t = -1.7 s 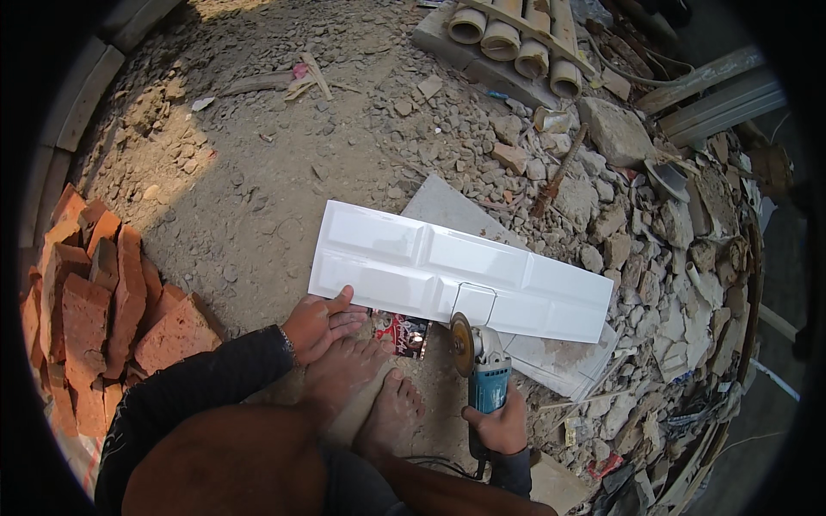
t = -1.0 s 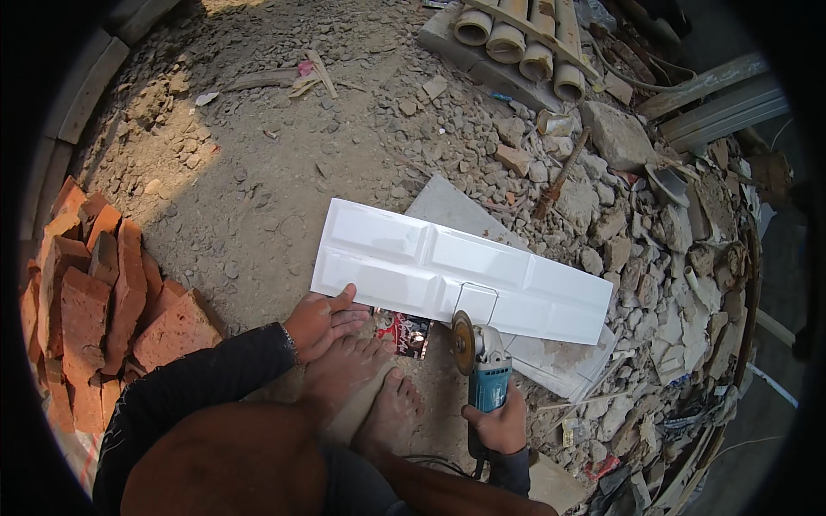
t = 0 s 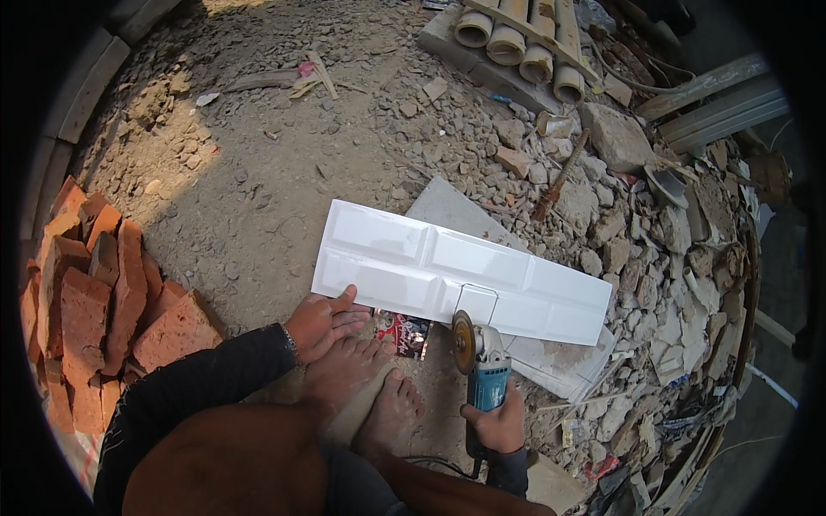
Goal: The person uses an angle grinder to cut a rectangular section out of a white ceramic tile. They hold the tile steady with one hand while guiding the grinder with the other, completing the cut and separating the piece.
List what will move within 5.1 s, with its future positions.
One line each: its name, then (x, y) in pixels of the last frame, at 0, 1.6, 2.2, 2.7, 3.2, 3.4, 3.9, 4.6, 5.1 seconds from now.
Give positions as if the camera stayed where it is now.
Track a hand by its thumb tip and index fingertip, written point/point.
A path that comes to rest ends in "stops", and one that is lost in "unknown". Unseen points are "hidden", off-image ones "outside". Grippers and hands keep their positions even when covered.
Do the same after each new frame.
white ceramic tile: (465, 275) (463, 274) (464, 273) (463, 273) (464, 273) (463, 275) (469, 279) (464, 298) (466, 305)
left hand: (352, 286)/(359, 298) (352, 286)/(359, 299) (353, 286)/(361, 299) (353, 286)/(361, 298) (352, 285)/(360, 299) (340, 277)/(349, 292) (328, 263)/(326, 264) (328, 300)/(326, 299) (338, 315)/(335, 305)

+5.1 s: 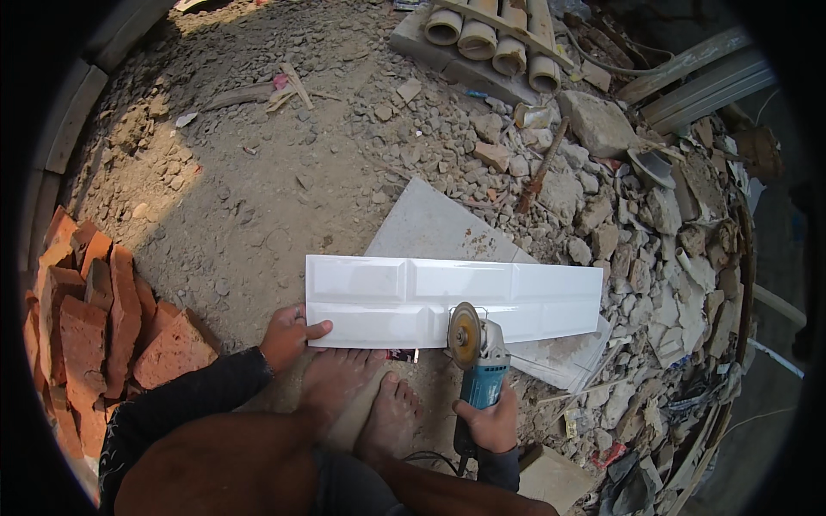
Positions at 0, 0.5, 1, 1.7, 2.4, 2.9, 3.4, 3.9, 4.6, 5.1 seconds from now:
white ceramic tile: (456, 303) (455, 302) (455, 302) (455, 301) (455, 301) (456, 301) (456, 301) (455, 300) (454, 295) (458, 281)
teal angle grinder: (484, 373) (484, 373) (482, 371) (482, 372) (484, 372) (483, 373) (482, 372) (483, 372) (493, 390) (477, 387)
left hand: (329, 323)/(326, 313) (330, 324)/(327, 312) (330, 323)/(329, 313) (331, 324)/(329, 311) (330, 323)/(328, 313) (330, 325)/(328, 313) (331, 324)/(328, 315) (331, 323)/(328, 315) (326, 311)/(322, 299) (316, 281)/(314, 273)
right hand: (457, 403)/(475, 381) (458, 404)/(475, 383) (459, 403)/(475, 381) (459, 402)/(475, 381) (459, 402)/(475, 381) (460, 403)/(475, 382) (459, 403)/(475, 382) (460, 403)/(476, 382) (470, 419)/(485, 394) (459, 416)/(475, 386)

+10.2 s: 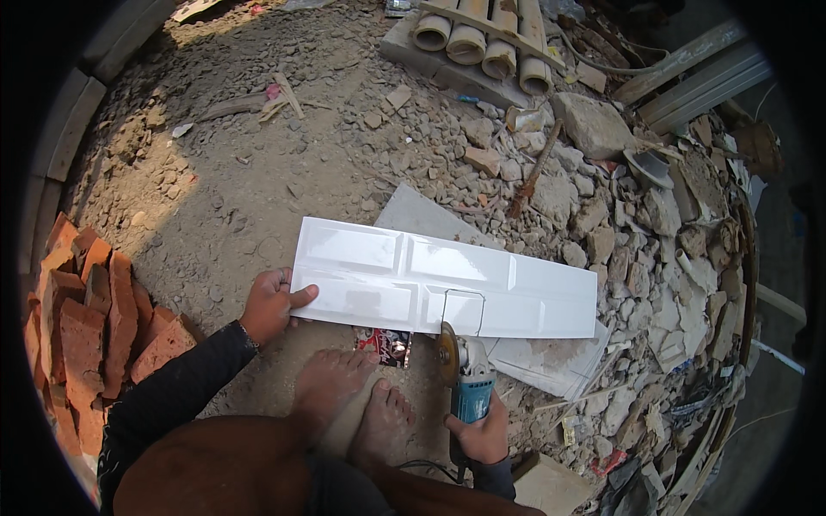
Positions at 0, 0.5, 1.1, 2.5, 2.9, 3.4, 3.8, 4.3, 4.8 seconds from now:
white ceramic tile: (447, 283) (448, 283) (452, 307) stops
left hand: (315, 287)/(308, 288) (316, 288)/(309, 288) (324, 327)/(318, 322) (326, 333)/(320, 328) stops

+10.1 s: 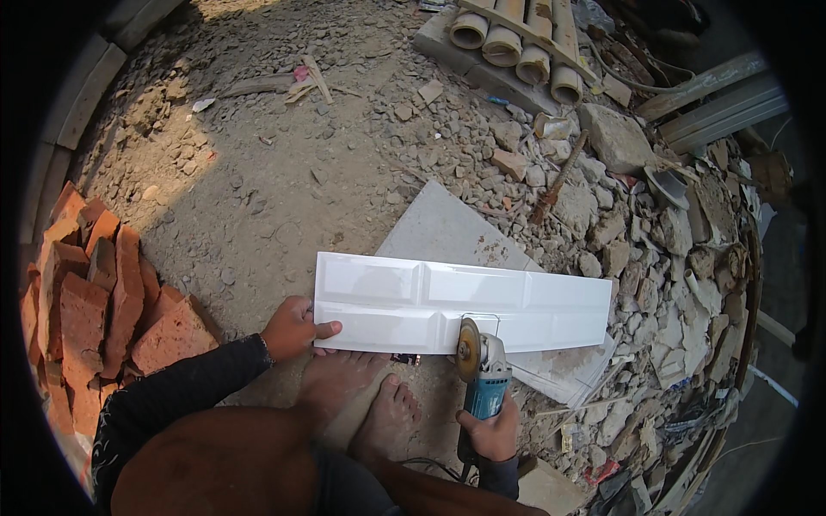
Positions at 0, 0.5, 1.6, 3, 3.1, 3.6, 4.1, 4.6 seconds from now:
white ceramic tile: (465, 306) (464, 306) (465, 306) (465, 307) (465, 307) (465, 303) (470, 274) (467, 270)
teal angle grinder: (485, 384) (486, 384) (487, 382) (486, 383) (486, 384) (505, 399) (513, 399) (496, 384)
left hand: (339, 324)/(333, 322) (339, 324)/(333, 320) (339, 325)/(333, 321) (339, 324)/(334, 321) (339, 323)/(334, 321) (338, 314)/(332, 310) (333, 249)/(329, 251) (320, 223)/(310, 229)
right hand: (462, 412)/(479, 391) (463, 412)/(479, 390) (463, 412)/(480, 389) (463, 412)/(481, 387) (463, 412)/(480, 388) (476, 426)/(497, 404) (483, 423)/(506, 405) (471, 407)/(493, 386)

